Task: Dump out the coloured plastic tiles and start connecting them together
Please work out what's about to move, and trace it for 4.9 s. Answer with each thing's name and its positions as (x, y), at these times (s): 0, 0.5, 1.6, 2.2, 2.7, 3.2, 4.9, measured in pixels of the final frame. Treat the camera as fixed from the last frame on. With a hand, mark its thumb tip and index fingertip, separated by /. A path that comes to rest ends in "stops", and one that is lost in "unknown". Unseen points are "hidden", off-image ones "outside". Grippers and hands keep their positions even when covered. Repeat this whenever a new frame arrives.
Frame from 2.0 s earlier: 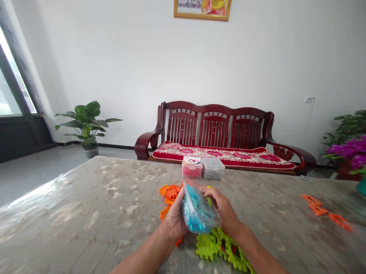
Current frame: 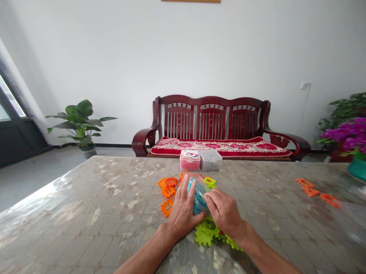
clear plastic tub: (197, 199) (197, 198) (197, 195) (200, 196) (200, 198) (201, 185) hidden
clear plastic lid: (198, 190) (196, 183) (216, 172) (237, 188) (240, 189) hidden (235, 175)
bunch of blue plastic tiles: (197, 199) (199, 201) (198, 194) (201, 195) (202, 198) (202, 189) (209, 204)
left hand: (199, 209)/(196, 182) (202, 209)/(201, 194) (204, 211)/(198, 208) (184, 181)/(183, 178) (187, 183)/(187, 182) (186, 184)/(188, 177) unknown
right hand: (207, 196)/(205, 202) (209, 195)/(207, 199) (231, 177)/(227, 178) (234, 186)/(233, 187) (216, 195)/(212, 199) (218, 187)/(214, 184) (243, 181)/(238, 182)

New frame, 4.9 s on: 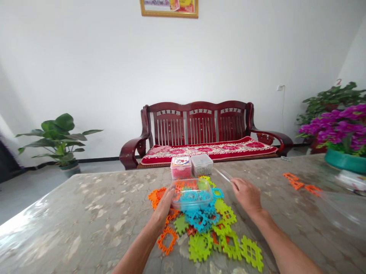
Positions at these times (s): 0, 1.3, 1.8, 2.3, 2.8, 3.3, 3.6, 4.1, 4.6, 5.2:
clear plastic tub: hidden (196, 196) (197, 200) (197, 204) (200, 206) (200, 209) (196, 205) (188, 201) (244, 170) (343, 207)
clear plastic lid: (225, 178) (196, 189) (197, 196) (197, 200) (200, 202) (200, 206) (196, 201) (188, 195) (245, 162) (344, 198)
right hand: (234, 183)/(230, 184) (213, 184)/(211, 174) (216, 184)/(215, 184) (216, 183)/(213, 183) (218, 182)/(209, 182) (218, 185)/(209, 189) (215, 181)/(207, 181) (215, 199)/(200, 186) (244, 180)/(239, 169) (347, 195)/(345, 188)

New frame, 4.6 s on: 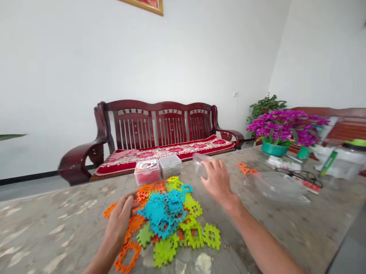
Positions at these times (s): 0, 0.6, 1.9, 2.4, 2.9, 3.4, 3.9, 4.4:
clear plastic tub: (201, 166) (265, 182) (261, 180) (261, 180) (261, 180) (261, 180) (261, 180) hidden
clear plastic lid: (202, 159) (265, 176) (260, 176) (260, 176) (260, 176) (260, 176) (260, 176) hidden
bunch of blue plastic tiles: (164, 212) (164, 212) (157, 203) (166, 204) (168, 206) (167, 209) (176, 212) (179, 209)
bunch of green plastic tiles: (188, 231) (188, 231) (196, 235) (195, 232) (195, 232) (195, 232) (196, 233) (198, 232)
bunch of orange plastic tiles: (133, 217) (133, 217) (130, 215) (119, 209) stops
left hand: (132, 195)/(137, 193) (144, 206)/(144, 202) (141, 212)/(138, 206) (155, 218)/(154, 185) (155, 206)/(159, 194) (147, 197)/(149, 193) outside/(167, 225) (160, 224)/(167, 217)
right hand: (205, 175)/(200, 165) (268, 173)/(267, 169) (186, 197)/(182, 193) (174, 196)/(174, 175) (176, 197)/(170, 183) (178, 191)/(174, 189) (185, 184)/(184, 183) (187, 191)/(186, 192)

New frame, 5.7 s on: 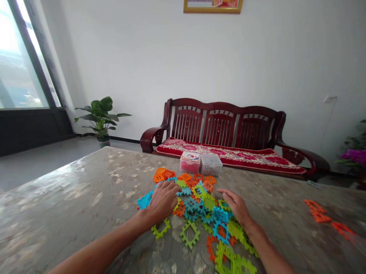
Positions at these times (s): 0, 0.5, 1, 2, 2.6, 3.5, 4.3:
clear box with hinged lid: (211, 165) (211, 165) (211, 165) (211, 165) (211, 165) (208, 164) (215, 175)
bunch of grey plastic tiles: (211, 167) (211, 167) (211, 167) (211, 167) (211, 167) (207, 167) (214, 178)
bunch of orange plastic tiles: (164, 177) (164, 177) (164, 175) (155, 180) stops
left hand: (176, 198)/(182, 195) (215, 187)/(212, 185) (193, 182)/(194, 179) (184, 196)/(186, 185) (185, 196)/(187, 185) (184, 196)/(187, 185) (184, 192)/(187, 181)
right hand: (223, 194)/(217, 192) (229, 190)/(223, 190) (229, 189)/(224, 189) (220, 179)/(220, 172) (212, 168)/(210, 163) (203, 163)/(208, 156) (215, 170)/(216, 166)

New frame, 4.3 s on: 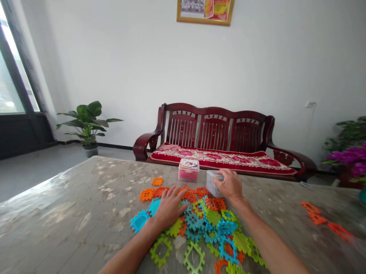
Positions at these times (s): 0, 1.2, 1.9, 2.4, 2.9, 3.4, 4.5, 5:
clear box with hinged lid: (216, 183) (189, 199) (191, 201) (193, 203) (192, 195) (189, 188) (192, 187) (191, 181)
bunch of grey plastic tiles: (215, 186) (187, 201) (190, 206) (192, 207) (192, 198) (192, 192) (209, 220) (213, 236)
left hand: (185, 204)/(187, 191) (186, 205)/(185, 180) (188, 208)/(187, 180) (189, 214)/(184, 175) (188, 207)/(185, 176) (182, 203)/(179, 170) (177, 196)/(188, 176) (176, 191)/(182, 169)
right hand: (216, 178)/(217, 173) (196, 194)/(187, 185) (198, 193)/(188, 187) (202, 190)/(195, 185) (206, 165)/(202, 164) (221, 175)/(214, 171) (231, 191)/(222, 185) (237, 192)/(227, 183)

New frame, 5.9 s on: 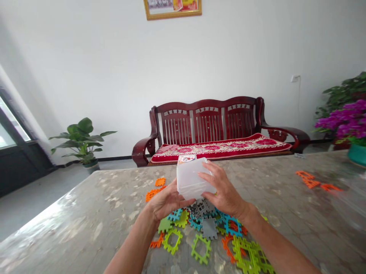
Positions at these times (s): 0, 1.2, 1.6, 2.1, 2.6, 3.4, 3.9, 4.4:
clear box with hinged lid: (193, 179) (195, 185) (195, 182) (200, 191) (213, 205) hidden hidden (271, 174)
bunch of grey plastic tiles: (204, 212) (204, 212) (204, 212) (204, 212) (204, 212) (204, 212) (207, 194) (197, 197)
left hand: (181, 185)/(186, 173) (190, 185)/(191, 183) (185, 180)/(189, 180) (199, 200)/(194, 175) (203, 230)/(202, 183) (185, 188)/(183, 180) (193, 204)/(192, 183) (192, 206)/(191, 195)
right hand: (204, 191)/(199, 173) (203, 192)/(199, 182) (205, 192)/(204, 166) (207, 194)/(201, 183) (226, 163)/(232, 151) unknown

